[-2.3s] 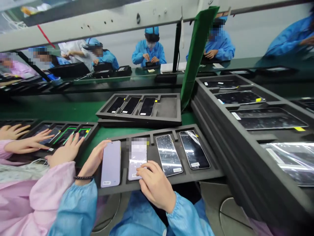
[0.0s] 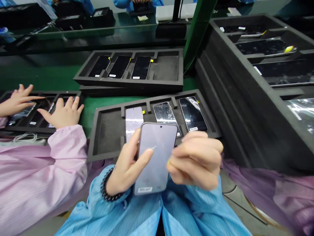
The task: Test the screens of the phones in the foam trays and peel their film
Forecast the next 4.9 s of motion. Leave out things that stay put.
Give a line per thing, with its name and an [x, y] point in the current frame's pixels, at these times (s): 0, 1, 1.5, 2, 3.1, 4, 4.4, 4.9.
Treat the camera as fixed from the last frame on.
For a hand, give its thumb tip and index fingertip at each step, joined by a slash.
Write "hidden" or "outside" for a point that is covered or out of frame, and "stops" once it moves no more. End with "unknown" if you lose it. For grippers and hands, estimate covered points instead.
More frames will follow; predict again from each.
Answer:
smartphone with lit screen: [154, 158] [156, 154] [119, 137] hidden [111, 130] stops
smartphone with lit screen: [134, 122] [134, 122] [134, 122] [134, 122] [151, 155] [149, 173] [151, 173] [157, 157]
left hand: [152, 147]/[155, 129] [147, 136]/[153, 121] [113, 121]/[122, 113] unknown
right hand: [166, 163]/[166, 164] [157, 111]/[159, 125] [185, 109]/[179, 116] [178, 117]/[174, 121] [161, 127]/[171, 136] [167, 175]/[175, 172] [165, 192]/[172, 181] [156, 127]/[159, 139]

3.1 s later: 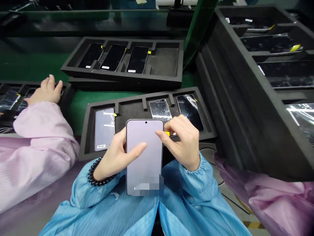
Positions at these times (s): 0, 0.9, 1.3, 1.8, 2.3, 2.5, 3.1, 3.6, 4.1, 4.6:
smartphone with lit screen: [145, 157] [142, 177] [143, 176] [152, 158] [151, 160] [150, 159] [135, 123] stops
left hand: [147, 140]/[144, 130] [142, 161]/[147, 150] [138, 162]/[149, 145] [148, 146]/[158, 128] [143, 146]/[153, 127] [142, 146]/[152, 125] [129, 117]/[130, 111] [94, 122]/[98, 108] [98, 162]/[98, 145] [90, 164]/[90, 143]
right hand: [156, 129]/[166, 138] [159, 186]/[168, 177] [156, 205]/[165, 186] [150, 130]/[153, 142] [147, 123]/[142, 125] [142, 128]/[138, 126] [191, 121]/[182, 134] [154, 131]/[149, 137] [134, 146]/[129, 136] [133, 148]/[128, 135]

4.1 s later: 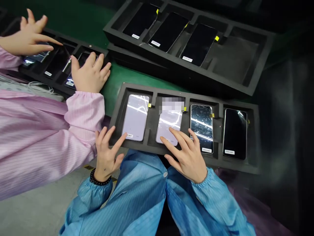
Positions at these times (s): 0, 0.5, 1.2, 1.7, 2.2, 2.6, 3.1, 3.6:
left hand: [123, 153]/[125, 135] [118, 156]/[121, 134] [118, 152]/[121, 132] [117, 152]/[117, 133] [116, 153]/[118, 133] [117, 154]/[121, 132] [116, 154]/[118, 131] [133, 124]/[131, 103]
right hand: [165, 152]/[161, 139] [163, 153]/[160, 137] [164, 152]/[160, 138] [165, 153]/[160, 137] [165, 153]/[160, 137] [163, 155]/[160, 137] [166, 154]/[162, 134] [187, 128]/[182, 118]

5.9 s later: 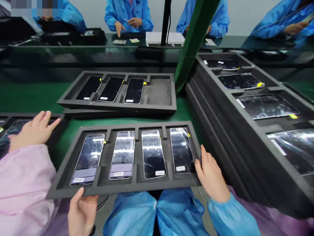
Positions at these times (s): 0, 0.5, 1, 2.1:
black foam tray with four phones: [135, 157] [105, 124] [54, 68] outside

